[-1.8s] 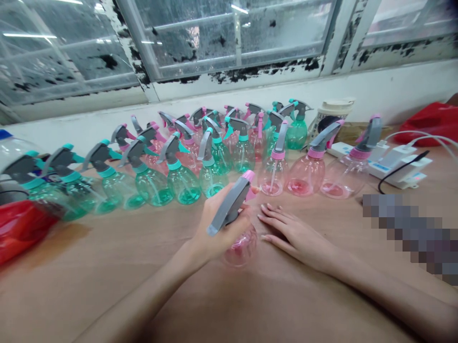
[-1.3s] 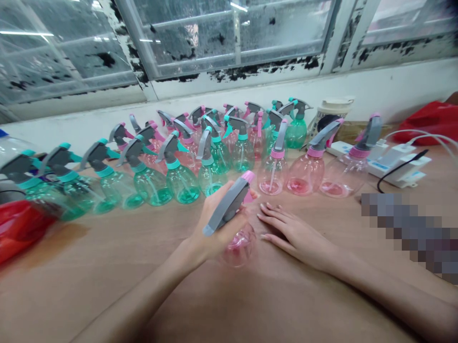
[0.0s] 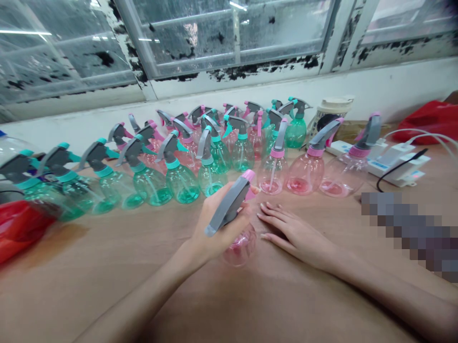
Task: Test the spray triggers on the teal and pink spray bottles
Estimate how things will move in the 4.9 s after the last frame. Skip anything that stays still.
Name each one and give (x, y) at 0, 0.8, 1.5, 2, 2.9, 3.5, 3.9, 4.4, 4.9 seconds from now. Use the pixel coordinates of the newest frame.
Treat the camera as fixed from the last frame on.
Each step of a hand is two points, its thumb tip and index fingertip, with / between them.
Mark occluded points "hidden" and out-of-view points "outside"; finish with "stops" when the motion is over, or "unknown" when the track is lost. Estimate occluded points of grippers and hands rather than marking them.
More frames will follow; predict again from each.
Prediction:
left hand: (250, 209)/(250, 204) (251, 212)/(252, 208) (250, 212)/(249, 212) (251, 209)/(249, 212) (248, 213)/(246, 214) (249, 214)/(252, 208) (249, 210)/(250, 205) (256, 208)/(252, 187) (244, 241)/(222, 194)
right hand: (264, 237)/(256, 216) (263, 236)/(255, 215) (264, 236)/(256, 215) (264, 236)/(256, 216) (273, 245)/(268, 219) (273, 257)/(271, 222) (263, 253)/(261, 216) (237, 281)/(246, 216) (237, 250)/(244, 216)

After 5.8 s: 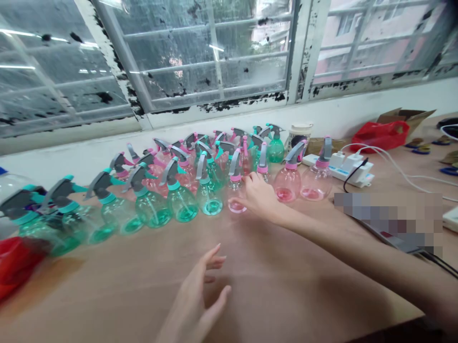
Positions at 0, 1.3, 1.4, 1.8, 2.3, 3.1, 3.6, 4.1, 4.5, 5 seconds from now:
pink spray bottle with grey trigger head: (262, 167) (263, 181) (262, 181) (261, 182) (268, 193) (239, 244) (222, 267) (221, 265) (224, 259) (233, 238)
left hand: (221, 284)/(219, 249) (243, 252)/(243, 242) (244, 254)/(243, 244) (244, 229)/(242, 218) (245, 218)/(243, 208) (257, 235)/(246, 208) (223, 253)/(233, 231) (225, 251)/(233, 235) (228, 243)/(234, 232) (242, 224)/(245, 218)
right hand: (229, 196)/(241, 185) (255, 184)/(266, 178) (254, 185)/(266, 178) (255, 183)/(266, 177) (261, 196)/(273, 189) (231, 291)/(234, 240) (257, 244)/(251, 226) stops

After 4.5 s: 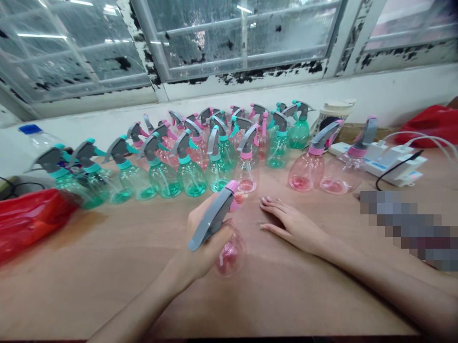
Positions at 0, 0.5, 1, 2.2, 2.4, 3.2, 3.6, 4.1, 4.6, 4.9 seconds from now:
pink spray bottle with grey trigger head: (224, 234) (236, 216) (238, 214) (239, 214) (239, 215) (241, 212) stops
left hand: (230, 221)/(238, 211) (247, 203)/(252, 198) (249, 204)/(252, 202) (255, 202)/(251, 205) (257, 203)/(258, 197) (258, 201)/(258, 196) (256, 202)/(258, 197) (252, 199)/(250, 198) (252, 200)/(256, 188) (251, 203)/(260, 187)

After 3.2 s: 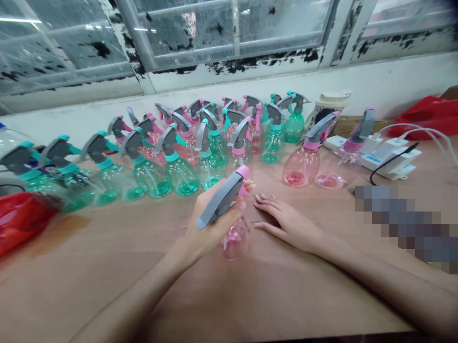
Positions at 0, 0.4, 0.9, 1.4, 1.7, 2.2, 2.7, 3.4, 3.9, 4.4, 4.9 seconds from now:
pink spray bottle with grey trigger head: (230, 216) (231, 216) (231, 215) (231, 215) (231, 214) (235, 218) (236, 217) (260, 213) (281, 175) (269, 156) (270, 158)
left hand: (249, 203)/(249, 196) (247, 204)/(249, 198) (243, 200)/(242, 199) (243, 201)/(248, 187) (242, 204)/(252, 187) (246, 204)/(247, 205) (250, 204)/(251, 195) (281, 201)/(272, 176) (254, 206)/(247, 191) (248, 212)/(246, 202) (249, 212)/(248, 206)

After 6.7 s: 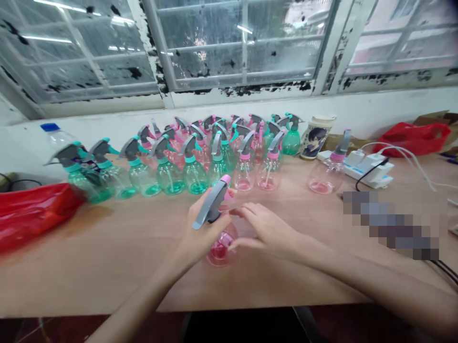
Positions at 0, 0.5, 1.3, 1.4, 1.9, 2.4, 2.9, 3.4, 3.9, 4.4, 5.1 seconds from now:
pink spray bottle with grey trigger head: (218, 225) (216, 218) (217, 215) stops
left hand: (223, 214)/(232, 195) (221, 206)/(228, 190) (224, 204)/(229, 198) (226, 201)/(230, 189) (230, 200)/(230, 185) (231, 203)/(231, 185) (226, 205)/(226, 200) (225, 204)/(229, 186) (228, 204)/(233, 186) (230, 204)/(231, 194) (226, 207)/(229, 191)
right hand: (228, 250)/(228, 218) (259, 223)/(255, 208) stops

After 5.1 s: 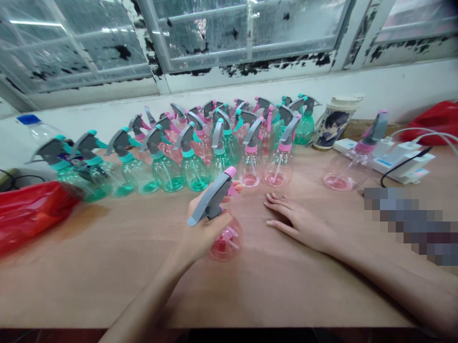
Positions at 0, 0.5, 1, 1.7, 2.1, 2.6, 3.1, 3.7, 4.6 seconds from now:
pink spray bottle with grey trigger head: (220, 218) (220, 218) (221, 218) (222, 219) (222, 217) (223, 217) (224, 219) (223, 219) (258, 215)
left hand: (230, 212)/(233, 192) (229, 213)/(234, 189) (229, 212)/(232, 192) (228, 213)/(233, 199) (230, 211)/(235, 189) (229, 212)/(237, 188) (231, 208)/(237, 203) (231, 211)/(238, 191) (274, 202)/(266, 188)

